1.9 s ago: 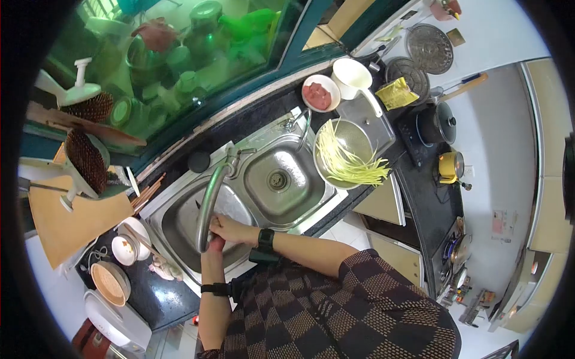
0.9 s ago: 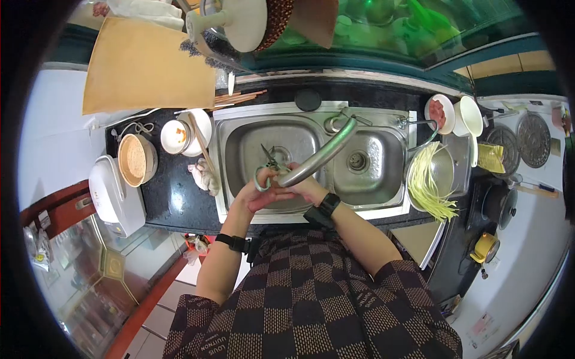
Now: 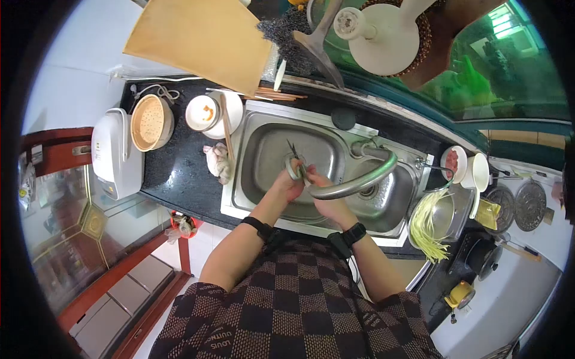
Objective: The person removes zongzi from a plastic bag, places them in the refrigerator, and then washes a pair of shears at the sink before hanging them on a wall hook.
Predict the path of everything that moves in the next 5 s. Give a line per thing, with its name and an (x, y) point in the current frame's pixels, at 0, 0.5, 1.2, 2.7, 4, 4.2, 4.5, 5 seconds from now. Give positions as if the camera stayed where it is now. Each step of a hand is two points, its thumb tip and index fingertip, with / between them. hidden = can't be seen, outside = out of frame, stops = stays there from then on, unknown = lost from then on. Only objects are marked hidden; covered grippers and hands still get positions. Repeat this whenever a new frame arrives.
kitchen shears with pale green handles: (296, 163) (305, 166) (299, 192) (303, 162) hidden hidden hidden (308, 164)
left hand: (302, 160)/(306, 164) (308, 174)/(299, 168) (298, 208)/(288, 182) (297, 155)/(307, 165) (288, 165)/(300, 165) (297, 158)/(314, 159) (290, 156)/(304, 163) (292, 158)/(304, 165)
right hand: (313, 185)/(307, 175) (306, 173)/(311, 170) (306, 170)/(300, 170) (308, 174)/(305, 170) (295, 166)/(294, 164) (294, 172)/(296, 161) (293, 186)/(290, 169) (313, 173)/(316, 164)

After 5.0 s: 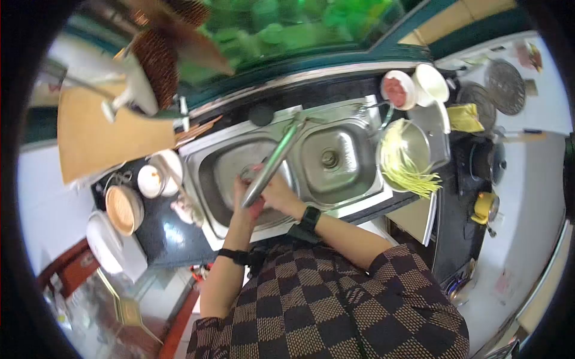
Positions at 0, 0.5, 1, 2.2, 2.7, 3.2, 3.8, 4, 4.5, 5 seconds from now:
kitchen shears with pale green handles: (251, 174) (253, 180) (245, 178) (250, 206) (255, 173) (247, 181) (247, 179) (250, 178) (257, 177) (264, 176)
left hand: (238, 175)/(251, 176) (247, 190)/(261, 187) (237, 196)/(248, 189) (237, 218)/(248, 212) (255, 175)/(261, 175) (258, 201)/(245, 184) (258, 192)/(254, 180) (240, 201)/(237, 192) (226, 198)/(228, 196) (262, 178)/(261, 176)
right hand: (255, 181)/(256, 170) (256, 179)/(253, 185) (247, 179)/(245, 184) (260, 169)/(254, 174) (273, 167)/(267, 173) (256, 170)/(243, 183) (318, 132)/(323, 128) (273, 166)/(268, 173) (232, 195)/(235, 205) (279, 157)/(285, 157)

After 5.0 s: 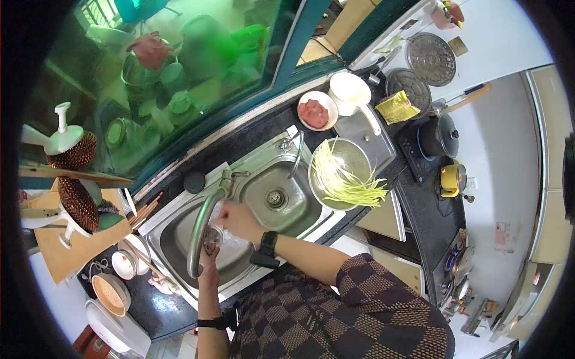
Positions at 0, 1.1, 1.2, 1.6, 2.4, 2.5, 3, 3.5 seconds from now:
kitchen shears with pale green handles: (211, 240) (256, 266) (260, 268) (355, 252) (431, 101) (422, 86) (403, 53) (391, 51)
left hand: (209, 243)/(209, 240) (255, 282)/(255, 281) (258, 283)/(260, 281) (267, 279)/(261, 267) (240, 296)/(231, 292) (259, 287)/(245, 284) (290, 277)/(279, 275) (275, 272)/(266, 269)
right hand: (216, 221)/(222, 218) (262, 269)/(255, 258) (269, 269)/(264, 257) (359, 264)/(364, 252) (426, 112)/(428, 111) (418, 100)/(419, 98) (401, 66)/(401, 66) (390, 64)/(391, 62)

